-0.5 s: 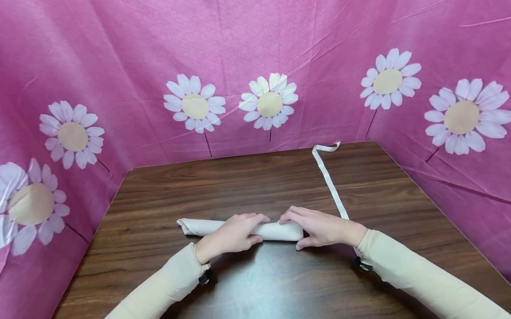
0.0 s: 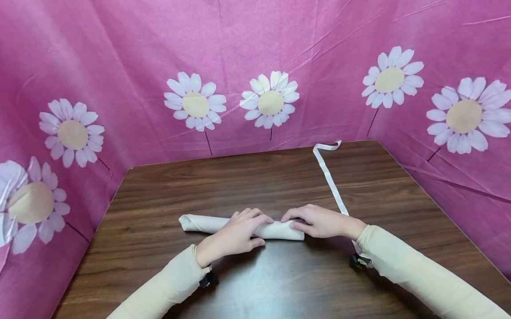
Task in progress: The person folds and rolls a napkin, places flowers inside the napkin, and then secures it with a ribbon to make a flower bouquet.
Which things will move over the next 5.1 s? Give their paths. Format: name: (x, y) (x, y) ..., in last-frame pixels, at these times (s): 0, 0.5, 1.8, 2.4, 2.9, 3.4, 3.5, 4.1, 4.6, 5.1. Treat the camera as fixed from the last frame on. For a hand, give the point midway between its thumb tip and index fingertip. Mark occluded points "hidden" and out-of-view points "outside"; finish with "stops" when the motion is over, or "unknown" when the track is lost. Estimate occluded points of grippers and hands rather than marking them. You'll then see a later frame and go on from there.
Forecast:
left hand: (274, 235) (273, 234) (273, 229) (270, 226) (269, 225) (264, 229) (262, 234) (253, 245) (253, 242) (253, 235)
right hand: (291, 227) (292, 226) (289, 232) (290, 230) (291, 228) (291, 225) (291, 221) (288, 212) (281, 220) (285, 223)

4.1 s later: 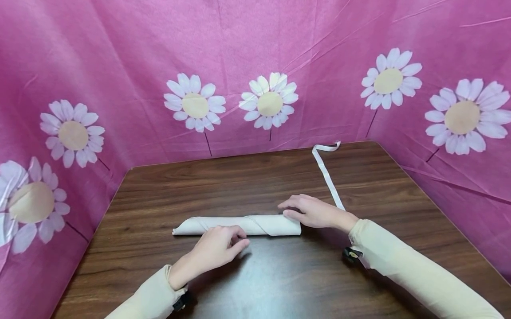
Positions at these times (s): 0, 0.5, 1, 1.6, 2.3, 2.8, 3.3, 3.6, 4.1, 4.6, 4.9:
rolled cream cloth napkin: (240, 225) (240, 226) (243, 223) (254, 212) (262, 206) (262, 199) (263, 202) (262, 208) stops
left hand: (252, 245) (252, 242) (251, 235) (256, 221) (258, 193) (263, 185) stops
right hand: (286, 213) (280, 220) (283, 224) (282, 227) (273, 221) (266, 197) (265, 205) (265, 212) (265, 213) (290, 198) (325, 178)

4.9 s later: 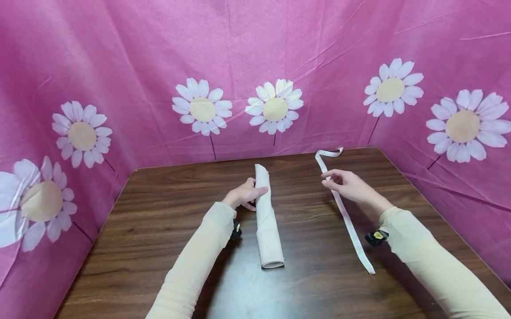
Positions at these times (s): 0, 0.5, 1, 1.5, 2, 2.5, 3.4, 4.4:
white satin ribbon: (335, 191) (335, 191) (334, 190) (334, 188) (334, 191) (334, 192) (319, 185) (287, 166)
left hand: (268, 189) (268, 188) (269, 189) (268, 188) (268, 189) (268, 189) (266, 187) (266, 173)
right hand: (329, 182) (343, 187) (341, 190) (340, 192) (343, 194) (344, 194) (326, 187) (290, 169)

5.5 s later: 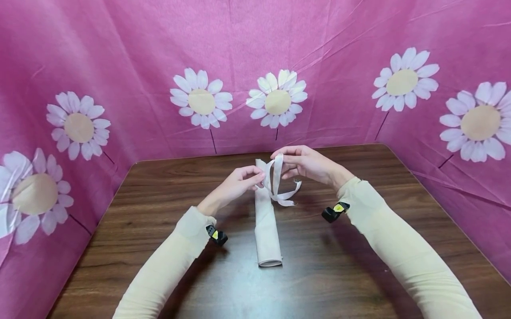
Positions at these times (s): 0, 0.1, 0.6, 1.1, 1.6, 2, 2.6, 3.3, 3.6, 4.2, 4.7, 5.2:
white satin ribbon: (278, 158) (278, 157) (279, 163) (272, 166) (268, 164) (263, 159) (257, 141) (258, 139) (259, 141) (259, 156) stops
left hand: (270, 179) (270, 179) (270, 178) (264, 171) (265, 166) (252, 159) (229, 143) (217, 143) (223, 144) (240, 153) (239, 169) (238, 175)
right hand: (280, 158) (280, 158) (283, 156) (282, 168) (281, 163) (283, 164) (296, 145) (308, 138) (304, 140) (285, 154) (282, 169) (281, 175)

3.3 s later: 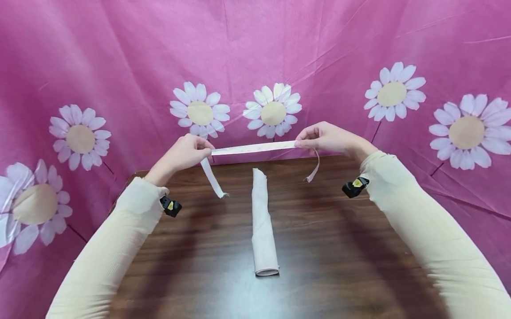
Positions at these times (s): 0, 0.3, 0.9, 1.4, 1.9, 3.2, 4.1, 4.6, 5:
white satin ribbon: (254, 148) (255, 150) (256, 164) (256, 168) (256, 168) (256, 170) (252, 174) (250, 178) (251, 181)
left hand: (215, 151) (221, 153) (237, 161) (236, 177) (236, 183) (228, 183) (217, 185) stops
right hand: (302, 147) (298, 148) (281, 163) (278, 177) (278, 183) (286, 178) (283, 180) stops

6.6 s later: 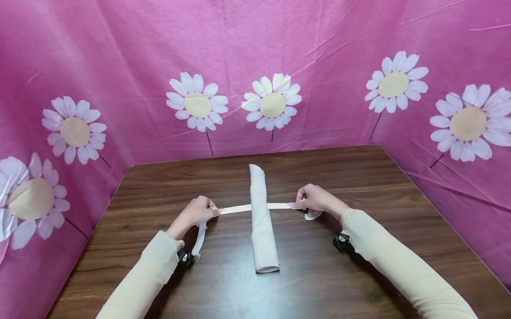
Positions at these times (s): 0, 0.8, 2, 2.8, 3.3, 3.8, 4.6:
left hand: (219, 215) (204, 224) (177, 226) (184, 182) (209, 168) (226, 173) (235, 182)
right hand: (302, 208) (322, 209) (344, 210) (334, 179) (309, 174) (295, 172) (288, 174)

